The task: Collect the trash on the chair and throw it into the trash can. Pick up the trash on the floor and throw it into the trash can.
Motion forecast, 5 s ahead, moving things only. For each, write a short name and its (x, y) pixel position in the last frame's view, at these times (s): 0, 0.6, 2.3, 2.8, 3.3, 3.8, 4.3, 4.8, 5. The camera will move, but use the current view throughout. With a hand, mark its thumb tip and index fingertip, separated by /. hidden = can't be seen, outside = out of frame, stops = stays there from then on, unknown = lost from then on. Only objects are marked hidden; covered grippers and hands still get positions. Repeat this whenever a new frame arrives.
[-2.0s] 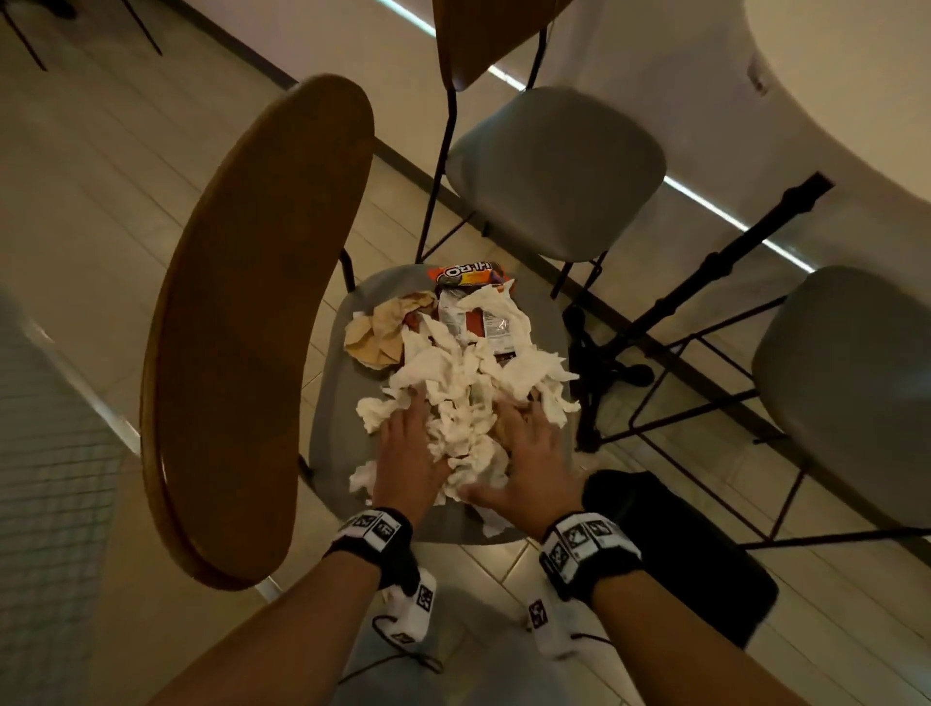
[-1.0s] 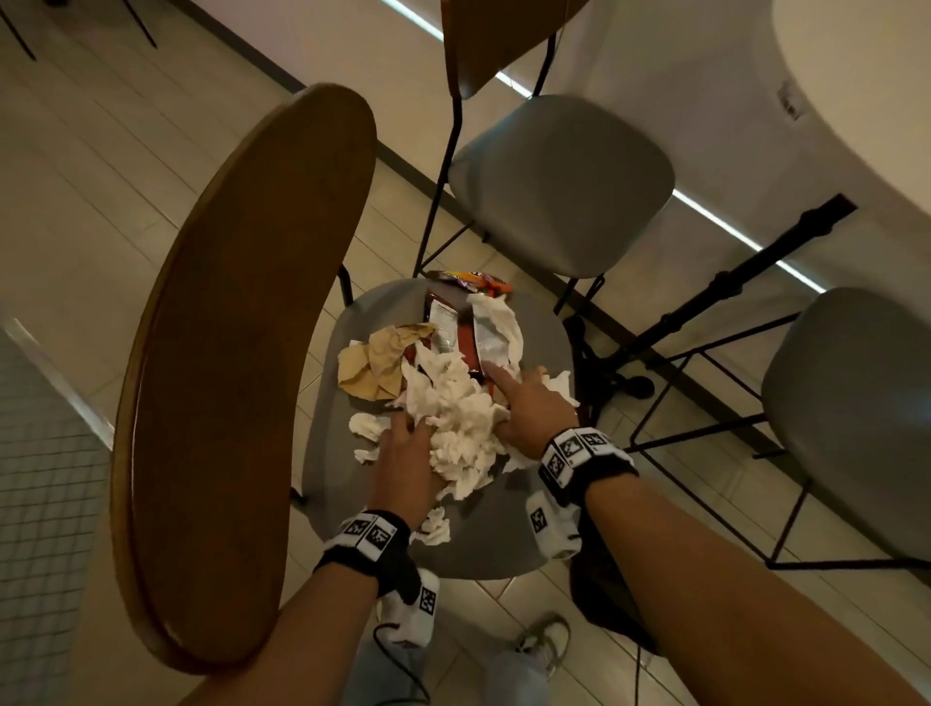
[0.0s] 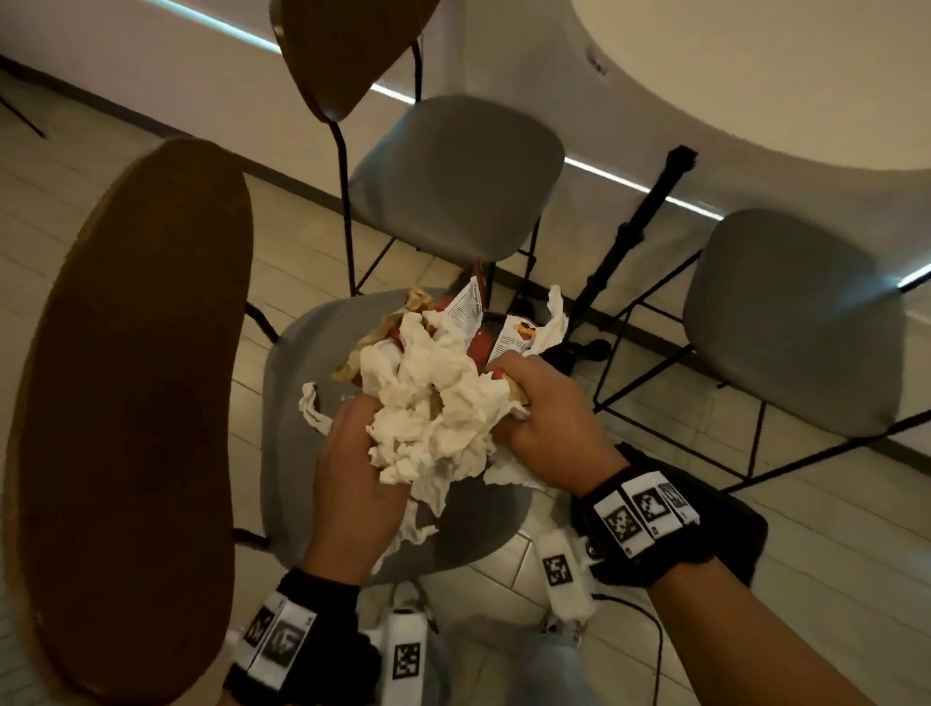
bunch of crumpled tissues and wrappers: (441, 390) (771, 495) (677, 521) stops
orange snack wrapper: (384, 295) (384, 295) (384, 295) (458, 381) (495, 424) (527, 422) (664, 476) (654, 492) (654, 492)
white paper scrap: hidden (480, 407) (480, 407) (480, 407) (508, 412) hidden hidden hidden hidden
small brown paper scrap: hidden hidden (519, 411) (519, 411) (521, 409) (585, 436) (679, 476) hidden hidden
left hand: (406, 474)/(396, 416) (797, 531)/(775, 498) (568, 427)/(559, 430) unknown
right hand: (471, 407)/(478, 383) (824, 547)/(827, 519) (665, 475)/(658, 478) unknown

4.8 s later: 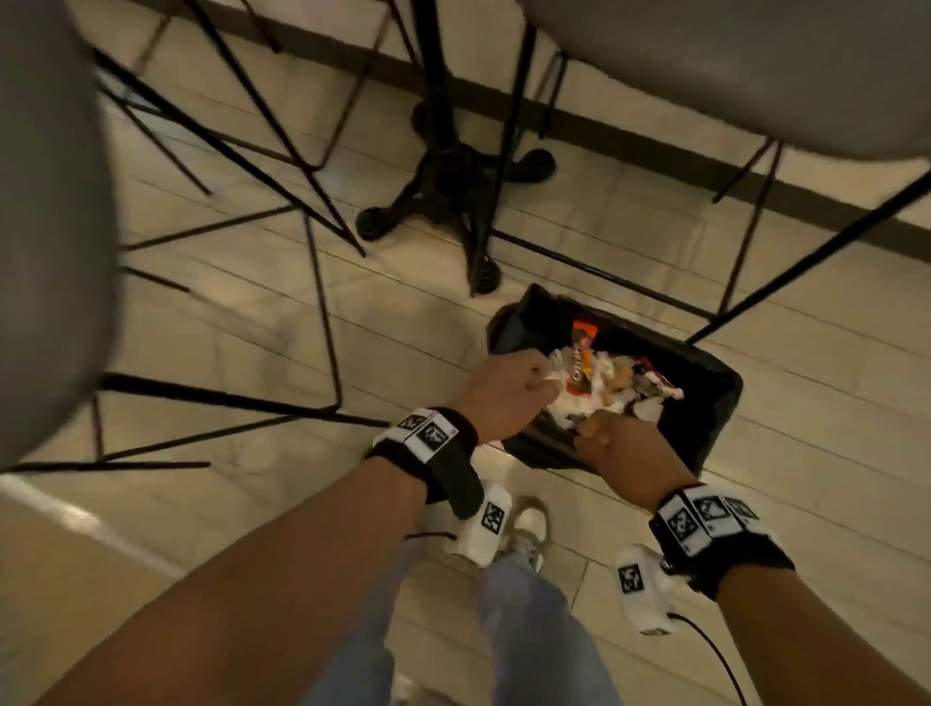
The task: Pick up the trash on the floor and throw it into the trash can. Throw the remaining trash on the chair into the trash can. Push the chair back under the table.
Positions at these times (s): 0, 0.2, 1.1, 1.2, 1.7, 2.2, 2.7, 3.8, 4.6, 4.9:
long twisted tissue strip: hidden outside outside outside outside (622, 398) (635, 391) hidden hidden hidden
white plastic spoon: hidden outside outside hidden hidden hidden (621, 451) hidden hidden hidden
small crumpled tissue piece: hidden outside outside outside outside (561, 394) hidden hidden hidden hidden
tiny white tissue scrap: hidden hidden hidden hidden outside (584, 463) (584, 463) (538, 470) hidden hidden
left hand: (557, 382)/(551, 371) (263, 269)/(276, 235) outside outside outside (574, 407)/(563, 406) (579, 407)/(574, 382) (515, 479)/(519, 466) (528, 447)/(526, 428) unknown
right hand: (583, 437)/(585, 448) (403, 366)/(402, 371) outside outside outside (661, 431)/(664, 400) (632, 399)/(661, 405) (552, 491)/(554, 495) (588, 457)/(586, 478) (55, 452)/(69, 466)

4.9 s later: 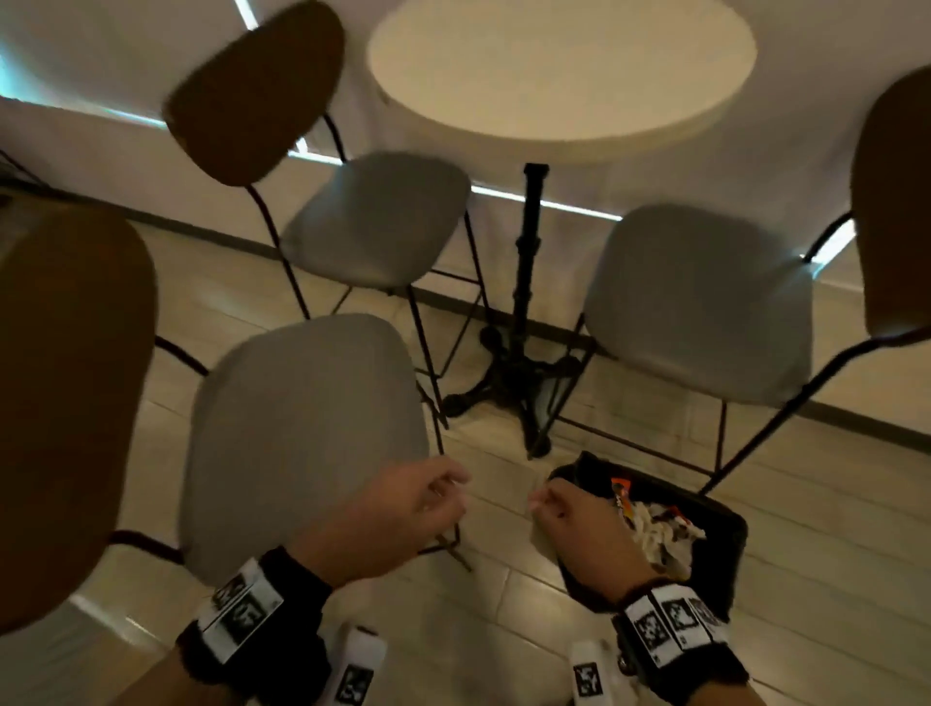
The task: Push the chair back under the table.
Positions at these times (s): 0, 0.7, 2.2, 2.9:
gray chair with wooden backrest: (291, 444) (291, 444) (423, 436) (442, 422)
left hand: (468, 492)/(476, 476) outside (121, 544)/(164, 507) (190, 515)/(218, 480)
right hand: (536, 508)/(530, 514) outside (203, 595)/(279, 572) (266, 560)/(359, 552)

